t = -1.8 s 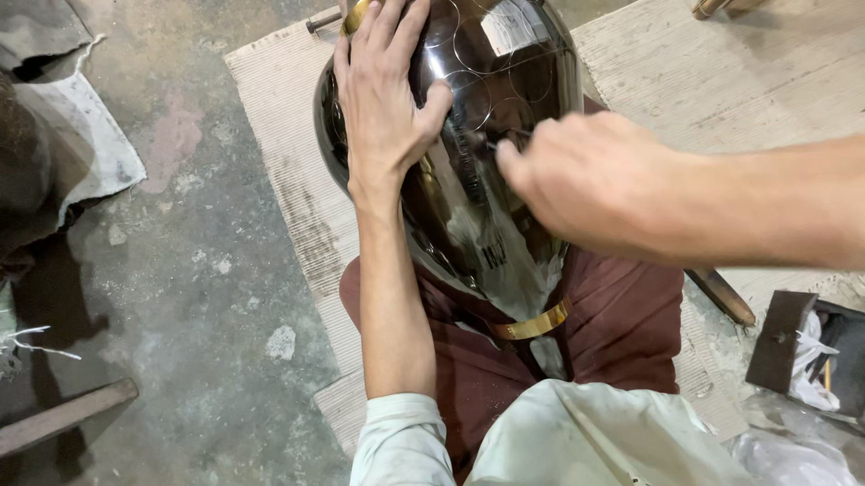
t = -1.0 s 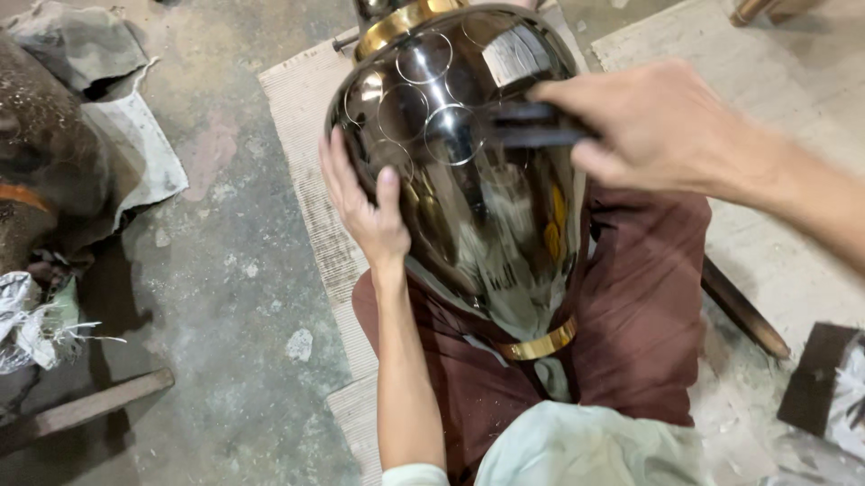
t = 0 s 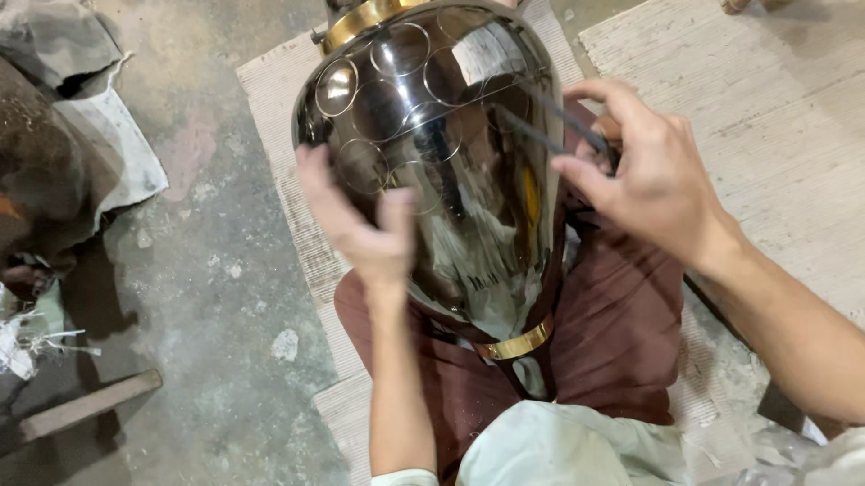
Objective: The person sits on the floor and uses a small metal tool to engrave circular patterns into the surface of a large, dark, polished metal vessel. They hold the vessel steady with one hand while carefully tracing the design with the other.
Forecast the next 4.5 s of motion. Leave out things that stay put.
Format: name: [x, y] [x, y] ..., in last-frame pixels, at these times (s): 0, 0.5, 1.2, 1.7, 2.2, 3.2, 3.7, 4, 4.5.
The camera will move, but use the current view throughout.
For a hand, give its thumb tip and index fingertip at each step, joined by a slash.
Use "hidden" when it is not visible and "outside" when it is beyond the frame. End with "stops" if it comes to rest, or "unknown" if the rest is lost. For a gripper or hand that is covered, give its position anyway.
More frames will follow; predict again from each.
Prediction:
small metal divider compass: [568, 138] [543, 159] [540, 158] [494, 148] [524, 155] [531, 154] [489, 162] [488, 141] [506, 167]
left hand: [404, 180]/[318, 143] [497, 163]/[395, 95] [497, 163]/[397, 96] [493, 156]/[392, 99] [499, 160]/[396, 96] [501, 158]/[395, 94] [388, 103]/[333, 40] [388, 107]/[344, 42] [393, 103]/[344, 37]
right hand: [565, 155]/[571, 112] [547, 186]/[538, 144] [536, 178]/[544, 134] [521, 166]/[506, 145] [532, 174]/[522, 133] [533, 172]/[534, 125] [515, 149]/[478, 135] [542, 145]/[498, 123] [539, 174]/[557, 176]

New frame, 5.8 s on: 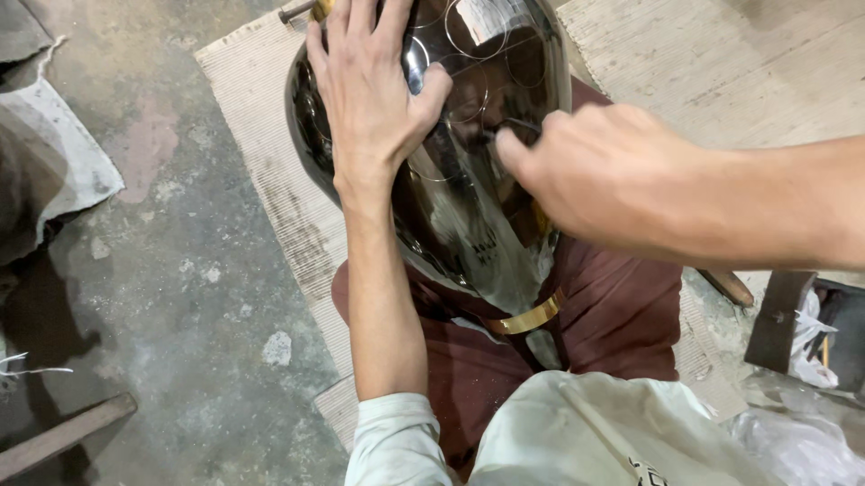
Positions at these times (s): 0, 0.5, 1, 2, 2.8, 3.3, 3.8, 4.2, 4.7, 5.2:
large dark polished metal vase with brass bands: [443, 138] [455, 135] [454, 134] [462, 132] [460, 135] [459, 134] [455, 136] [459, 137] [456, 135] [455, 131]
small metal divider compass: [520, 130] [514, 127] [620, 34] [610, 27] [582, 112] [585, 109] [544, 106] [536, 103] [512, 112] [540, 108]
left hand: [434, 72]/outside [429, 86]/outside [365, 166]/[294, 138] [346, 162]/[289, 135] [524, 127]/[417, 65] [523, 127]/[416, 65] [522, 128]/[415, 68] [519, 127]/[416, 67] [400, 63]/outside [403, 58]/outside
right hand: [574, 161]/[524, 128] [589, 120]/[608, 82] [610, 53]/[594, 6] [593, 61]/[593, 35] [588, 142]/[586, 98] [588, 136]/[589, 89] [584, 106]/[556, 90] [595, 98]/[541, 75] [565, 104]/[540, 93] [569, 109]/[588, 99]

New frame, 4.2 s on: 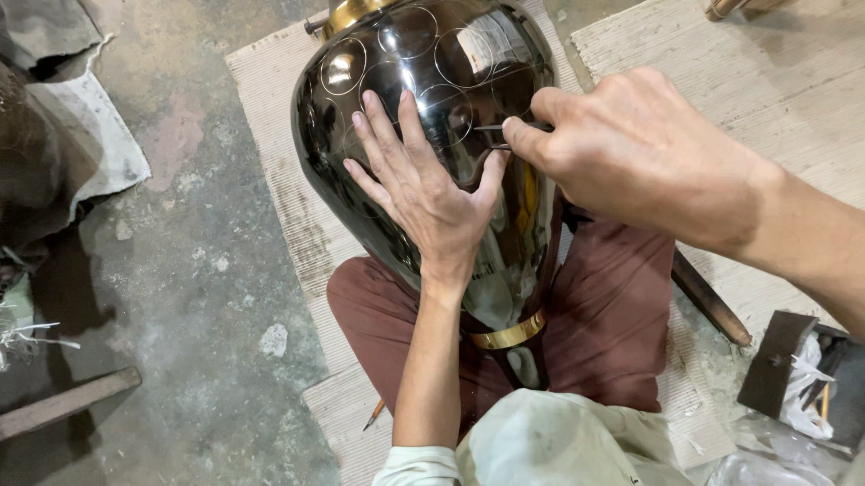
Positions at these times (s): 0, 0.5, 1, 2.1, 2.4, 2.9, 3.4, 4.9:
small metal divider compass: [507, 135] [489, 140] [519, 137] [494, 132] [507, 162] [561, 88] [607, 25] [563, 140]
left hand: [502, 153]/[399, 94] [393, 86]/[348, 17] [397, 81]/[357, 15] [414, 98]/outside [410, 107]/[402, 15] [408, 113]/[400, 22] [331, 144]/[275, 115] [510, 151]/[404, 83]
right hand: [562, 135]/[513, 110] [539, 136]/[516, 124] [544, 141]/[567, 132] [507, 143]/[487, 132] [543, 185]/[497, 158] [572, 132]/[586, 103] [587, 48]/[570, 56] [564, 169]/[563, 124]

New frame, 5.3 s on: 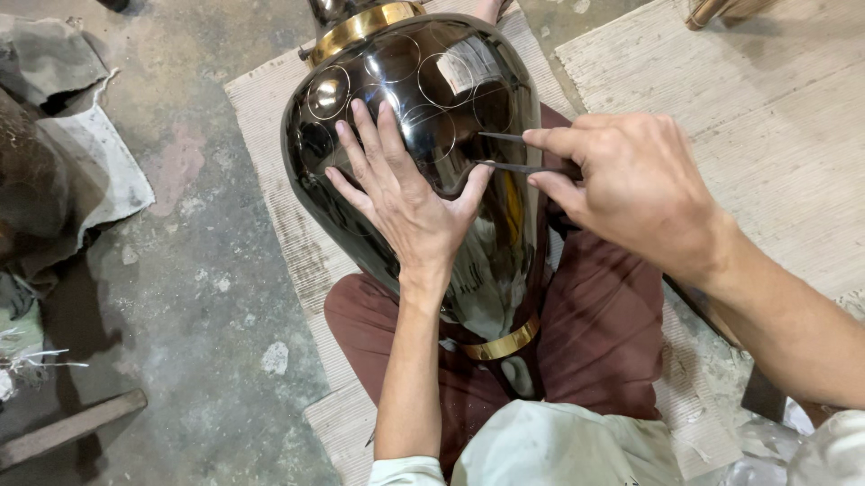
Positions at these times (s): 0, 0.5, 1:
small metal divider compass: [534, 154] [503, 151] [485, 152]
left hand: [489, 165]/[380, 106] [488, 166]/[379, 105] [394, 119]/[341, 53]
right hand: [533, 180]/[533, 139] [530, 155]/[508, 136] [513, 154]/[476, 138]

